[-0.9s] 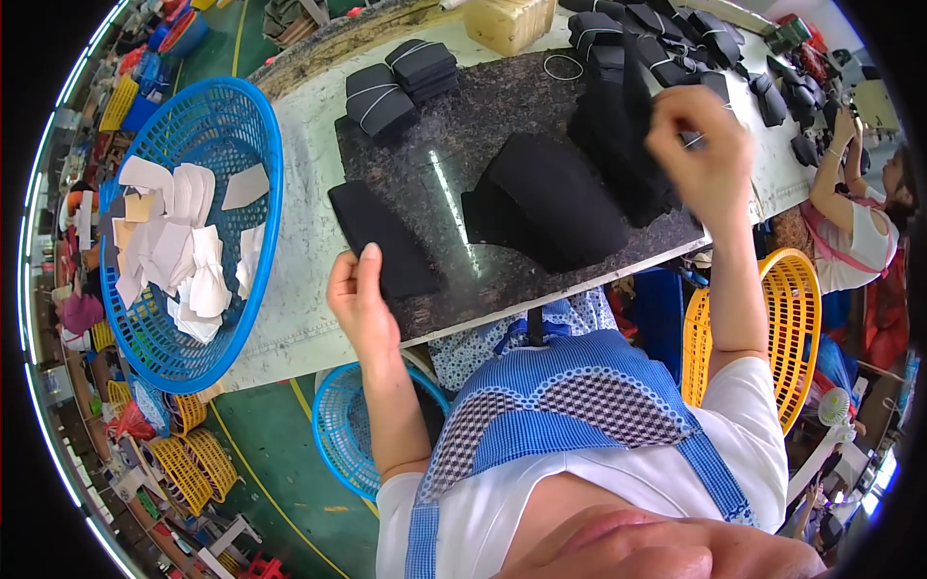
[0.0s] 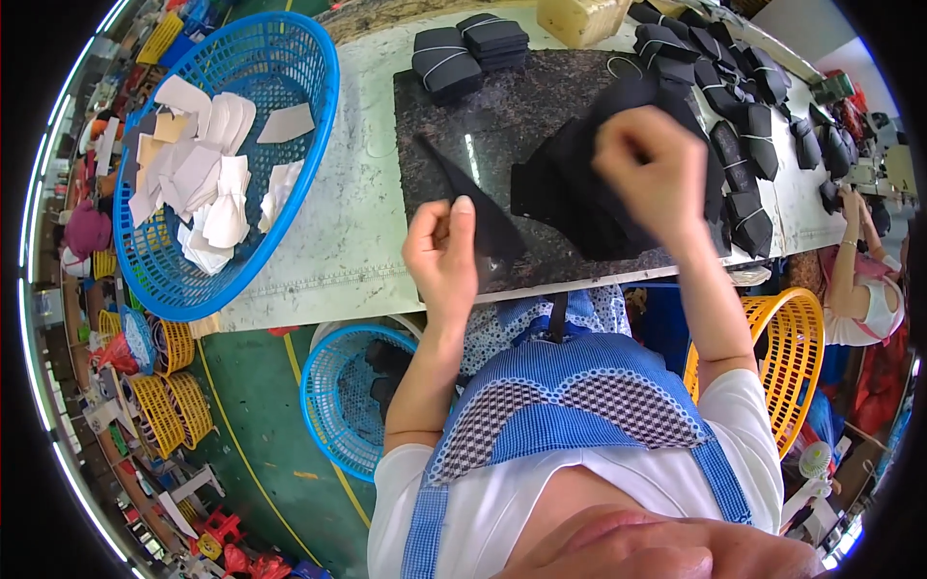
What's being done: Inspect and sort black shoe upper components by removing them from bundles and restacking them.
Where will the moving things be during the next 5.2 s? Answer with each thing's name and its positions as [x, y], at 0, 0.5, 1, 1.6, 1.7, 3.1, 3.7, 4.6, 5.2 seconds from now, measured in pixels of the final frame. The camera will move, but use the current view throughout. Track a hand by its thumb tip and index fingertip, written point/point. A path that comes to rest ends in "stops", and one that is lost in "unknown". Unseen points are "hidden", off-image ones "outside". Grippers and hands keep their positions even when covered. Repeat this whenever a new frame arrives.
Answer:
thin bunch of black shoe upper pieces: [475, 207] [504, 201] [492, 190] [436, 220] [439, 212] [445, 209] [482, 200] [486, 194] [406, 234]
left hand: [465, 204]/[464, 221] [469, 202]/[476, 205] [494, 212]/[494, 219] [419, 216]/[423, 240] [432, 213]/[434, 235] [423, 208]/[424, 233] [457, 211]/[459, 231] [507, 217]/[506, 229] [389, 223]/[391, 248]
right hand: [603, 154]/[604, 147] [591, 169]/[583, 166] [571, 209]/[571, 193] [654, 115]/[653, 111] [633, 125]/[633, 120] [666, 161]/[671, 151] [607, 140]/[599, 141] [537, 216]/[534, 213] [667, 110]/[663, 106]

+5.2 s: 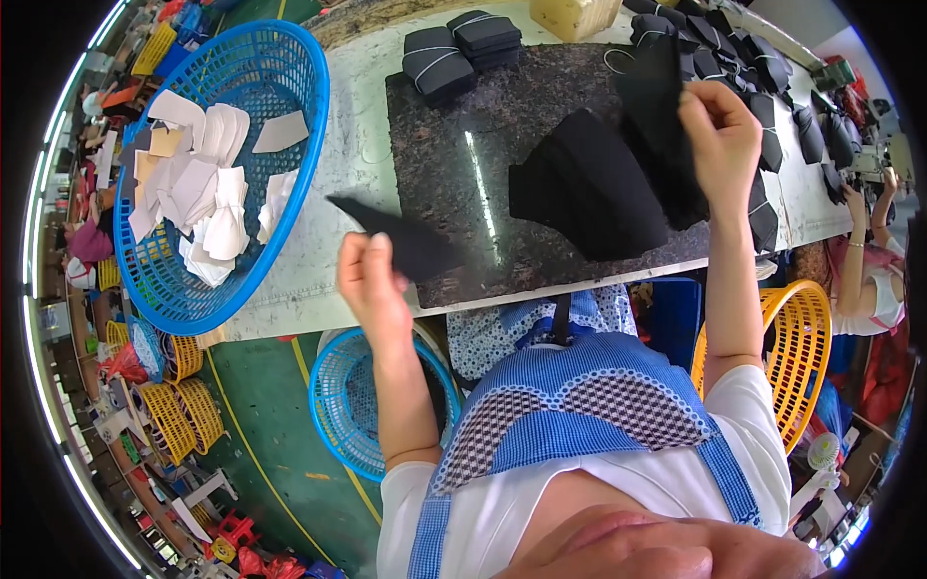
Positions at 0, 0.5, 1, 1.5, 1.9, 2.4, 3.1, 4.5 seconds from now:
thin bunch of black shoe upper pieces: [403, 242] [485, 193] [487, 215] [476, 212] [518, 217] [532, 199] [593, 181] hidden
loose pile of black shoe upper pieces: [587, 188] [587, 188] [587, 188] [587, 188] [587, 188] [587, 188] [587, 188] [688, 148]
black fabric shoe upper piece: hidden hidden [577, 158] [603, 158] [600, 154] hidden hidden hidden
left hand: [386, 232]/[389, 257] [515, 219]/[520, 225] [442, 234]/[445, 239] [482, 226]/[485, 237] [547, 243]/[546, 252] [498, 226]/[507, 231] [572, 225]/[575, 232] [646, 150]/[630, 161]
right hand: [668, 105]/[663, 100] [537, 224]/[538, 207] [628, 148]/[623, 141] [603, 212]/[605, 190] [573, 243]/[568, 233] [634, 175]/[624, 175] [619, 190]/[614, 152] [712, 134]/[707, 142]

